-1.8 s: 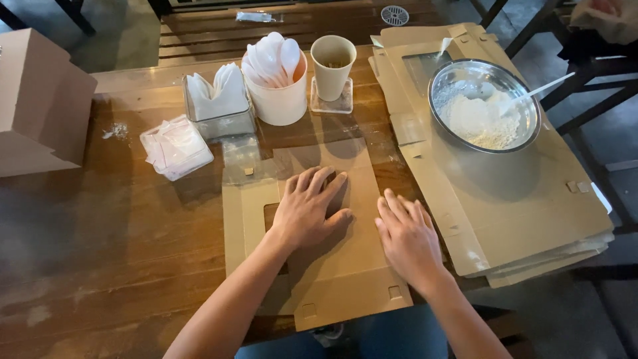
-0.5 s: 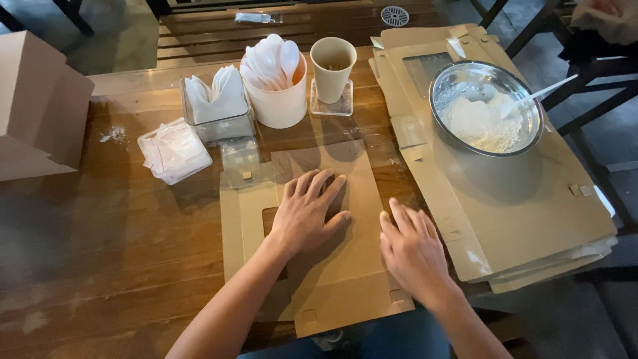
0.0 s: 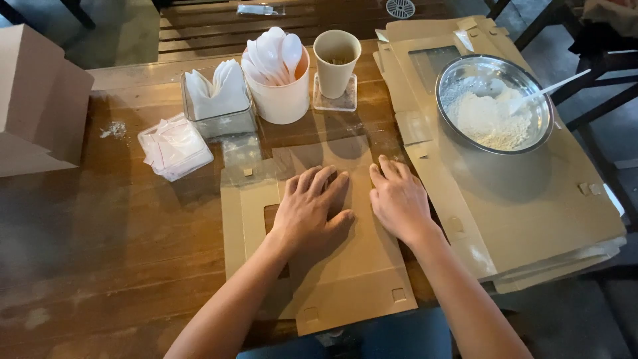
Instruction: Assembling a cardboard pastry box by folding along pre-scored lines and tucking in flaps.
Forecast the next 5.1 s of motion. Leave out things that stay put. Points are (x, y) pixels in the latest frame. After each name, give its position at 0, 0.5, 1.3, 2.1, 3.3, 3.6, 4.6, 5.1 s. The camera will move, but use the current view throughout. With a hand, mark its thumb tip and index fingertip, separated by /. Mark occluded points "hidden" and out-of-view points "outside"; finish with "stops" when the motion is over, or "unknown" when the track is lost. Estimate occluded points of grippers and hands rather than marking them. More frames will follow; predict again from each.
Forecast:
left hand: (350, 214)/(347, 176) (350, 212)/(346, 176) (349, 211)/(343, 175) (348, 212)/(344, 175) (348, 211)/(342, 174) (348, 212)/(343, 174) (302, 220)/(284, 194) (247, 241)/(222, 222)
right hand: (379, 190)/(372, 171) (386, 203)/(376, 178) (409, 296)/(400, 263) (384, 198)/(374, 179) (404, 285)/(397, 253) (409, 288)/(399, 256) (364, 182)/(370, 158) (364, 187)/(367, 163)

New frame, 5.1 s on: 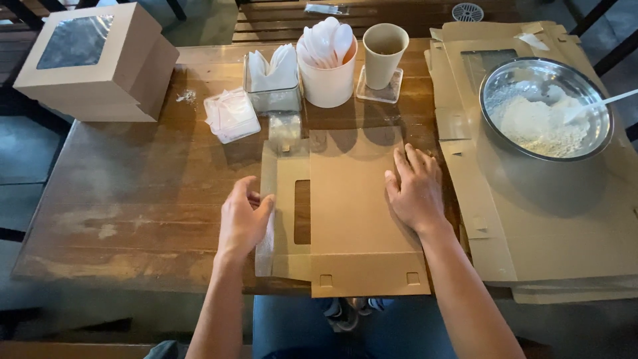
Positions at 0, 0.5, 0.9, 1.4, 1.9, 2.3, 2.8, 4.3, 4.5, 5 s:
flat brown cardboard pastry box with window: (342, 209) (350, 212) (349, 215) (347, 212) (349, 210) stops
left hand: (273, 203)/(256, 183) (311, 217)/(290, 190) (300, 237)/(296, 213) (288, 250)/(289, 237) (288, 250)/(284, 242) (282, 252)/(286, 237) (280, 172)/(264, 180) (288, 262)/(267, 213) (288, 267)/(268, 213) (284, 201)/(250, 167)
right hand: (388, 174)/(396, 153) (388, 181)/(395, 159) (354, 212)/(349, 188) (294, 230)/(287, 210) (287, 201)/(280, 182) (287, 193)/(280, 175) (285, 204)/(283, 191) (291, 289)/(290, 276) stops

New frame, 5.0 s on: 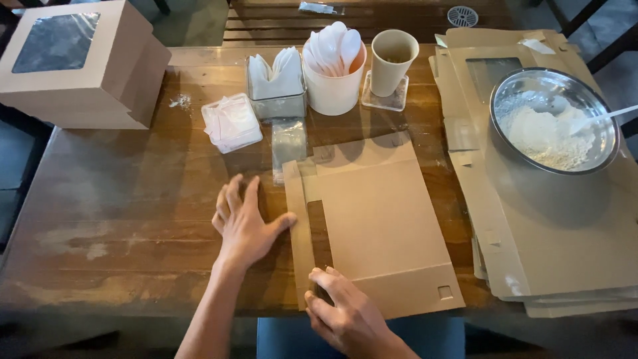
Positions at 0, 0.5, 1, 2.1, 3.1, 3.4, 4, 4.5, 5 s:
left hand: (294, 215)/(256, 179) (287, 174)/(245, 154) (296, 230)/(258, 196) (296, 236)/(255, 198) (294, 214)/(251, 185) (299, 258)/(262, 219) (295, 217)/(257, 190) (288, 174)/(250, 158) (304, 210)/(286, 198)
right hand: (309, 311)/(307, 301) (309, 308)/(306, 300) (310, 310)/(305, 299) (309, 309)/(304, 291) (312, 309)/(307, 290) (313, 309)/(308, 290) (315, 305)/(313, 294) (314, 302)/(313, 291) (333, 257)/(354, 222)

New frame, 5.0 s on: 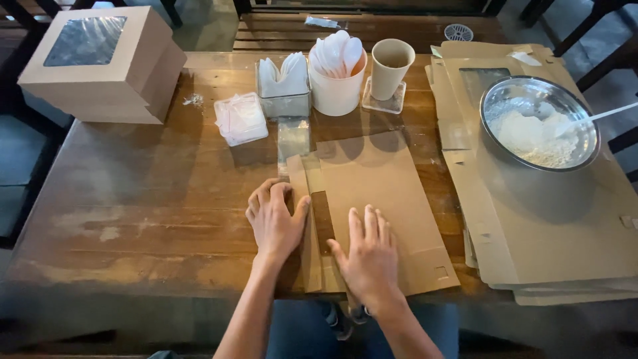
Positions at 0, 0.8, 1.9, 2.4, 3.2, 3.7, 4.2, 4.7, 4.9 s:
flat brown cardboard pastry box with window: (367, 211) (377, 211) (396, 213) (390, 228) (362, 240) (361, 234) (382, 234) (370, 239) (365, 238)
left hand: (306, 199)/(289, 189) (315, 208)/(295, 199) (308, 217)/(289, 208) (266, 221)/(259, 226) (242, 209)/(236, 224) (299, 177)/(283, 190) (389, 199)/(377, 197) (402, 216)/(389, 200) (355, 214)/(341, 189)
right hand: (332, 244)/(353, 211) (340, 226)/(326, 198) (437, 181)/(416, 172) (483, 200)/(470, 181) (462, 224)/(452, 209) (380, 250)/(374, 228) (417, 199)/(366, 199) (421, 233)/(420, 210) (401, 232)/(399, 214)

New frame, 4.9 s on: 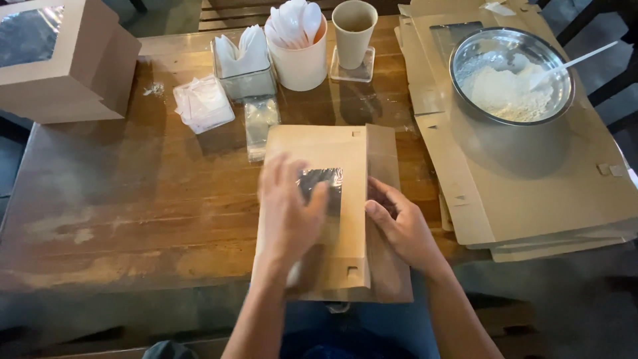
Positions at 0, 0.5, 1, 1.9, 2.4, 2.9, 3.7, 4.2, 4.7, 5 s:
flat brown cardboard pastry box with window: (334, 212) (327, 212) (330, 214) (346, 216) (349, 214) (351, 215) (349, 215) (347, 214) (346, 214) (352, 208)
left hand: (321, 190)/(305, 166) (292, 206)/(268, 181) (298, 216)/(277, 188) (298, 183)/(282, 161) (292, 184)/(282, 161) (293, 183)/(282, 160) (290, 204)/(278, 179) (284, 254)/(277, 230) (286, 286)/(280, 260) (315, 289)/(284, 249)
right hand: (367, 203)/(369, 185) (337, 199)/(348, 193) (356, 198)/(367, 215) (348, 196)/(352, 180) (299, 176)/(290, 159) (289, 168)/(281, 156) (290, 166)/(277, 148) (289, 166)/(276, 148) (288, 167)/(276, 149) (298, 157)/(288, 140)

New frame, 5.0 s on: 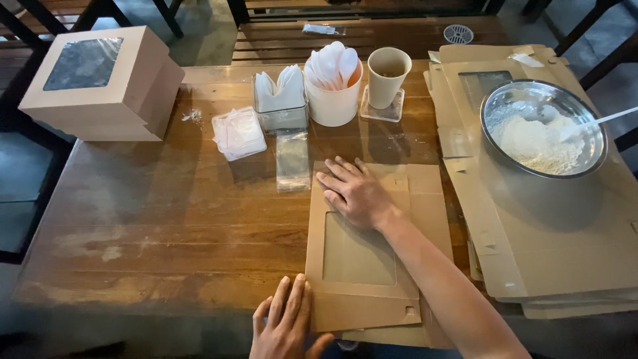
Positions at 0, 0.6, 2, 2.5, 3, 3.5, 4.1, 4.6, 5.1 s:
flat brown cardboard pastry box with window: (379, 249) (390, 238) (391, 233) stops
left hand: (337, 331)/(309, 286) (347, 322)/(322, 271) (349, 209)/(335, 183) (350, 200)/(332, 176) (349, 226)/(330, 198) (342, 249)/(328, 217) (336, 321)/(321, 284) (353, 254)/(329, 221) (348, 201)/(330, 176)
right hand: (327, 192)/(318, 175) (342, 193)/(340, 168) (352, 197)/(351, 174) (352, 192)/(351, 174) (346, 198)/(334, 183) (338, 199)/(327, 181) (337, 201)/(326, 181) (341, 197)/(332, 176) (345, 191)/(338, 175)

